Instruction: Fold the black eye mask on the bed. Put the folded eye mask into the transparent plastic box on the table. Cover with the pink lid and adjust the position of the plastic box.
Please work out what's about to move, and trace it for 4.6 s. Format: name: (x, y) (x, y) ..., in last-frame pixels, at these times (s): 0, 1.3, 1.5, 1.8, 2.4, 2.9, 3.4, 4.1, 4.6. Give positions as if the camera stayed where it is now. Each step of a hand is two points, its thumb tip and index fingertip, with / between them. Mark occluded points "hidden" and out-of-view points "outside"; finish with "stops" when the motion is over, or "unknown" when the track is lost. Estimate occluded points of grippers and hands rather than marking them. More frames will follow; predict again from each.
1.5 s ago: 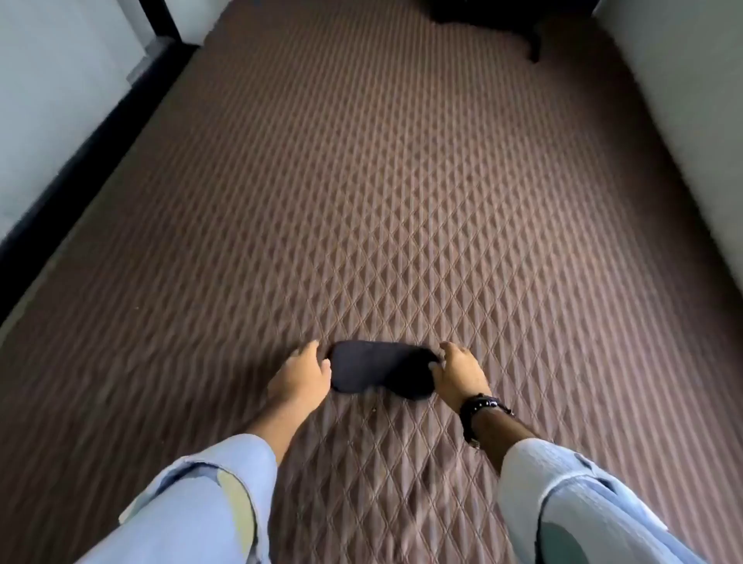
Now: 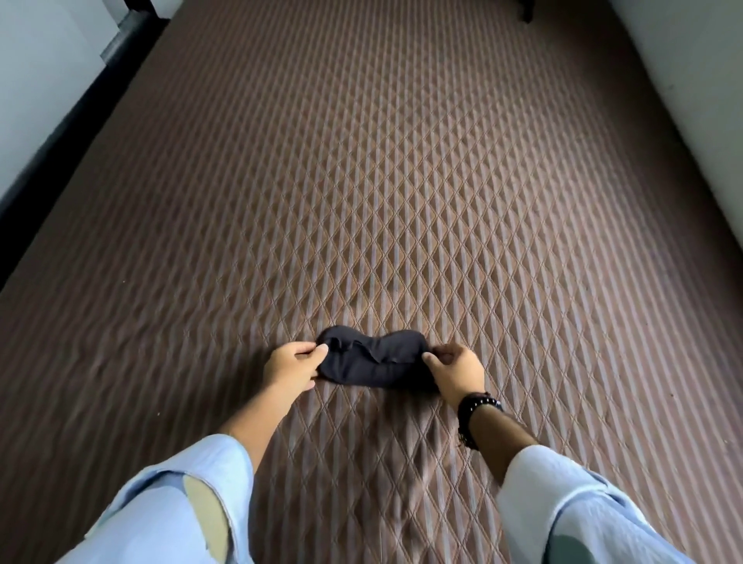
black eye mask: (374, 357) (431, 347) (505, 349) outside hidden hidden hidden hidden hidden
left hand: (321, 348)/(314, 348) (419, 356)/(413, 366) (478, 358)/(470, 347) outside unknown
right hand: (425, 353)/(432, 352) (444, 363)/(449, 366) (534, 354)/(524, 361) outside unknown

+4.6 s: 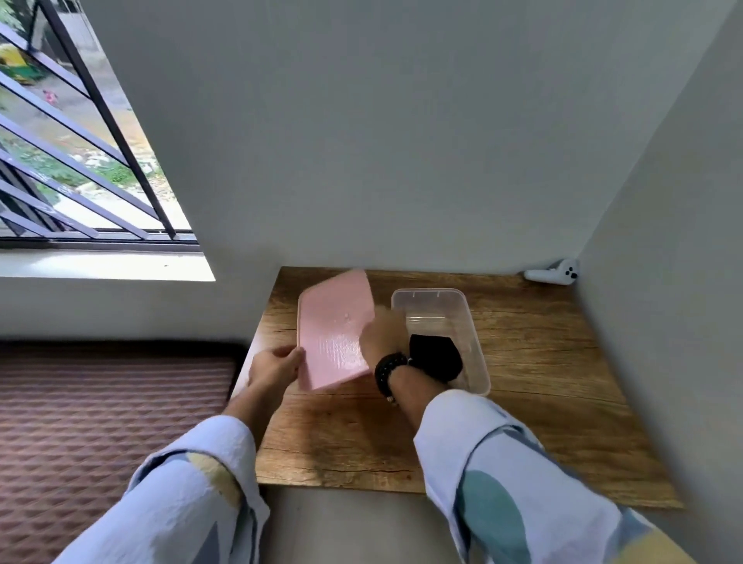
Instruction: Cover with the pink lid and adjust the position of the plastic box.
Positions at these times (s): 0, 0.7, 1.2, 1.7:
pink lid: (337, 330) (427, 342) stops
transparent plastic box: (440, 347) (440, 347) (440, 363) (438, 364)
left hand: (300, 352)/(298, 351) (395, 339)/(392, 340) (394, 332)/(389, 338) (397, 331)/(394, 331)
right hand: (381, 320)/(374, 319) (481, 338)/(477, 334) (475, 335)/(470, 339) (472, 336)/(471, 339)

